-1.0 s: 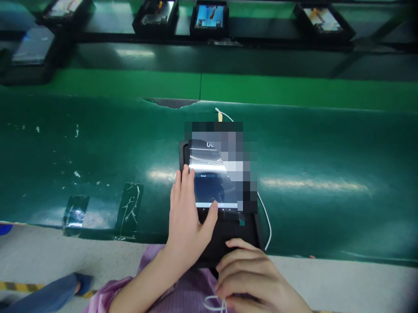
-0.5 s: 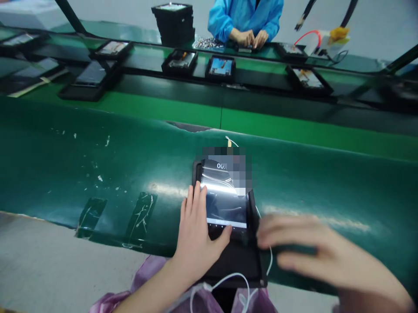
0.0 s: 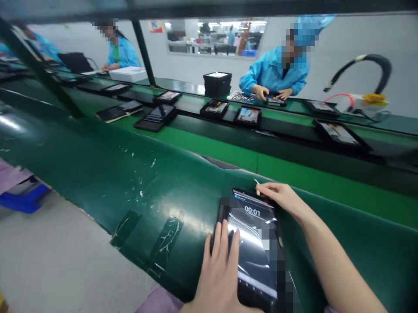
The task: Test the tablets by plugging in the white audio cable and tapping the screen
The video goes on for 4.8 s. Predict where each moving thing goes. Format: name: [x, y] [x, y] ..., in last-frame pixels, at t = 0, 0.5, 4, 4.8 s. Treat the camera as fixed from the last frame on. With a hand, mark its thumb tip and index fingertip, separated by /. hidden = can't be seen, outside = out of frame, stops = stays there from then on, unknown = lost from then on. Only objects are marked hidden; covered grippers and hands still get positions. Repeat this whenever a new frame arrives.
white audio cable: [287, 265] [283, 248] hidden [282, 274]
left hand: outside/[237, 231] [230, 264]/[234, 229] [200, 220]/[201, 222] [214, 287]/[211, 230]

